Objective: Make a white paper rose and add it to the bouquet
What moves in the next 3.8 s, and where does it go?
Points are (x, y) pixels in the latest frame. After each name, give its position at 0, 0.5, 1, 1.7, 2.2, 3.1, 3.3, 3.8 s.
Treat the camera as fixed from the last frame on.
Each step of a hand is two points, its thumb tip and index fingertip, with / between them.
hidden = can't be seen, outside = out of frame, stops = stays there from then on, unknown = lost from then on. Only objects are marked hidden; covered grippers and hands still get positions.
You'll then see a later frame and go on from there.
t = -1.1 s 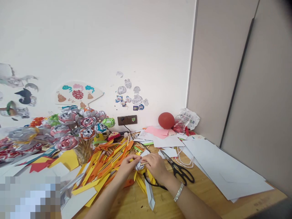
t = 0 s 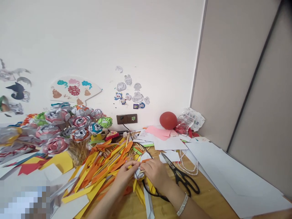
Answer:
white paper rose with yellow strips: (139, 173) (143, 163) (149, 168) stops
left hand: (141, 163)/(140, 168) (144, 166)/(142, 158) (151, 173)/(148, 164) (150, 175)/(149, 167) (150, 173)/(148, 165) stops
right hand: (142, 168)/(141, 169) (150, 159)/(148, 158) (154, 167)/(152, 167) (156, 165)/(151, 164) (154, 163)/(151, 166) (153, 168)/(152, 170) (153, 168)/(153, 170) (156, 167)/(151, 165)

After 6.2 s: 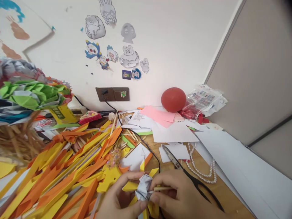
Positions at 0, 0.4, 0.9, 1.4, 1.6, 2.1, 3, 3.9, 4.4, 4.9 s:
short wooden stick: (162, 189) (161, 190) (158, 192) (160, 194) (161, 191) (158, 195) (160, 191) (160, 198) (171, 168) (160, 187)
left hand: (148, 199)/(145, 178) (147, 201)/(144, 180) (149, 199)/(144, 178) (149, 198)/(144, 179) (147, 198)/(143, 179) (148, 198)/(146, 178) (151, 197)/(145, 178) (148, 205)/(144, 179) (138, 188)/(139, 172) unknown
right hand: (151, 197)/(148, 195) (150, 201)/(149, 198) (155, 192)/(152, 198) (150, 201)/(152, 202) (152, 199)/(149, 202) (154, 196)/(155, 203) (151, 197)/(150, 198) (155, 194)/(153, 195) (167, 169)/(163, 169) (150, 212)/(153, 186)

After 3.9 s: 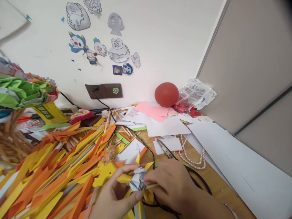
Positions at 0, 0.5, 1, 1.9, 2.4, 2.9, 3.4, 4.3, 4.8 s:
white paper rose with yellow strips: (138, 180) (136, 176) (138, 182) (141, 200) (143, 204) (143, 207) (143, 212) (144, 209) (142, 209)
short wooden stick: (152, 186) (162, 158) (152, 176) hidden hidden hidden hidden hidden hidden
left hand: (142, 193)/(138, 171) (131, 179)/(133, 165) unknown
right hand: (147, 183)/(146, 184) (158, 159)/(154, 160) (142, 198)/(145, 176) (146, 202)/(149, 200) (146, 196)/(148, 199) (145, 199)/(150, 202) (153, 201)/(146, 211) (153, 193)/(144, 201) (147, 201)/(142, 202)

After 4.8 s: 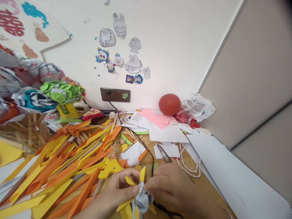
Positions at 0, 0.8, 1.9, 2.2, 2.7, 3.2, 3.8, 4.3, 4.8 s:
white paper rose with yellow strips: (142, 198) (143, 200) (143, 199) (143, 198) (142, 194) (140, 192) (141, 195) stops
short wooden stick: hidden hidden hidden hidden (157, 184) (154, 186) (153, 190) (152, 193) (154, 192)
left hand: (141, 189)/(143, 185) (142, 191)/(143, 187) (143, 190)/(143, 186) (143, 191)/(143, 185) (140, 184)/(143, 181) (139, 180)/(141, 178) (141, 184)/(143, 182) stops
right hand: (148, 191)/(143, 193) (148, 194)/(145, 193) (148, 192)/(148, 194) (149, 189)/(149, 193) (152, 193)/(147, 183) (147, 193)/(148, 190) (151, 195)/(148, 196) (149, 194)/(147, 197) (150, 199)/(142, 196)

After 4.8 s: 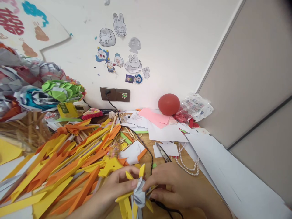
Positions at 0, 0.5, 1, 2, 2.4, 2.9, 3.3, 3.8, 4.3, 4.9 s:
short wooden stick: (153, 189) (154, 186) (155, 185) (156, 181) (153, 184) (154, 183) (155, 181) (157, 177) (160, 180) (159, 189)
right hand: (149, 196)/(142, 193) (150, 192)/(146, 192) (151, 188)/(149, 200) (147, 186)/(149, 187) (148, 189)/(146, 189) (149, 186)/(146, 190) (148, 189)/(148, 191) (148, 183)/(149, 184) (149, 188)/(146, 179) (148, 186)/(145, 192)

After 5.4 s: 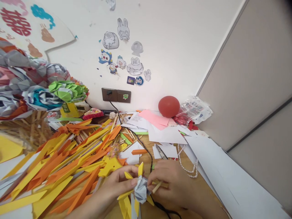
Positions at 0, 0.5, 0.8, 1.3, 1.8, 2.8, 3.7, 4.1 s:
white paper rose with yellow strips: (141, 190) (140, 193) (141, 192) (140, 192) (140, 195) stops
short wooden stick: (157, 187) (156, 195) (156, 195) (152, 197) (157, 204) (153, 202) (153, 203) (154, 204)
right hand: (149, 186)/(148, 190) (151, 189)/(147, 195) (150, 188)/(148, 193) (149, 187)/(150, 193) (149, 196)/(148, 199) (150, 196)/(147, 198) (150, 195)/(145, 200) (151, 199)/(148, 202)

